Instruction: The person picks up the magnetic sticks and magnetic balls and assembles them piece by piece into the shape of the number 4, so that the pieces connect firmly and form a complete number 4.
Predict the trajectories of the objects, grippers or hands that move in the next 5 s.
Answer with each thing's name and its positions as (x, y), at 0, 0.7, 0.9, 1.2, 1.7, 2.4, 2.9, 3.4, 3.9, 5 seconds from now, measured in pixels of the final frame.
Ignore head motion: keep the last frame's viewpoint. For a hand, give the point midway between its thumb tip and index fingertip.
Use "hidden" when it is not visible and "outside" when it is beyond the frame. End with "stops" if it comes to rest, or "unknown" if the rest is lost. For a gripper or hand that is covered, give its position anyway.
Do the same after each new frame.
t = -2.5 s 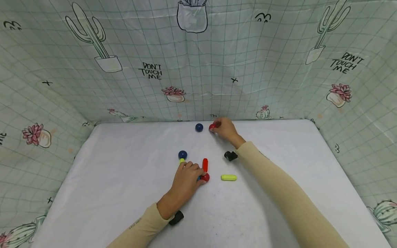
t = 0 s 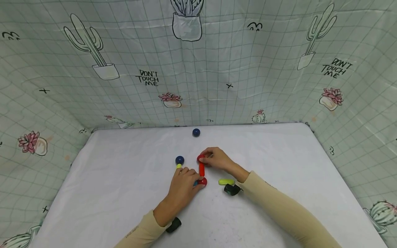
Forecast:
yellow magnetic stick: (226, 182) (226, 182) (226, 182) (226, 182) (226, 182) (215, 192) (207, 196) (203, 197) stops
right hand: (202, 158) (215, 163) (222, 167) (227, 174) (226, 182) (215, 190) (208, 194) (204, 193) stops

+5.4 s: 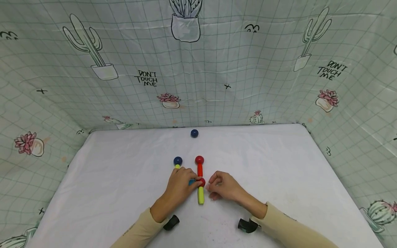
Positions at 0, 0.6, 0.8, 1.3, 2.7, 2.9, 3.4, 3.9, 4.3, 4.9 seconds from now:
dark blue magnetic ball: (195, 134) (195, 134) (195, 134) (195, 134) (196, 136) (197, 138) (204, 143) (210, 159) (214, 171) (213, 196)
right hand: (209, 184) (215, 151) (210, 144) (200, 133) (196, 135) (198, 137) (204, 142) (211, 157) (214, 171) (213, 194)

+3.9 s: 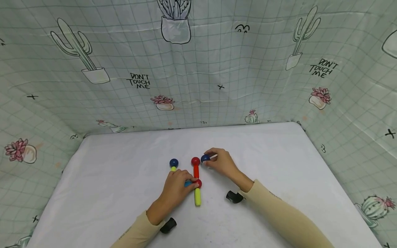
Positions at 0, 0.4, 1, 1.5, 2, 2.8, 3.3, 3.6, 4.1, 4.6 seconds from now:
dark blue magnetic ball: (205, 160) (209, 172) (209, 197) (206, 207) (203, 210) (200, 210) stops
right hand: (206, 158) (210, 171) (209, 195) (206, 205) (204, 208) stops

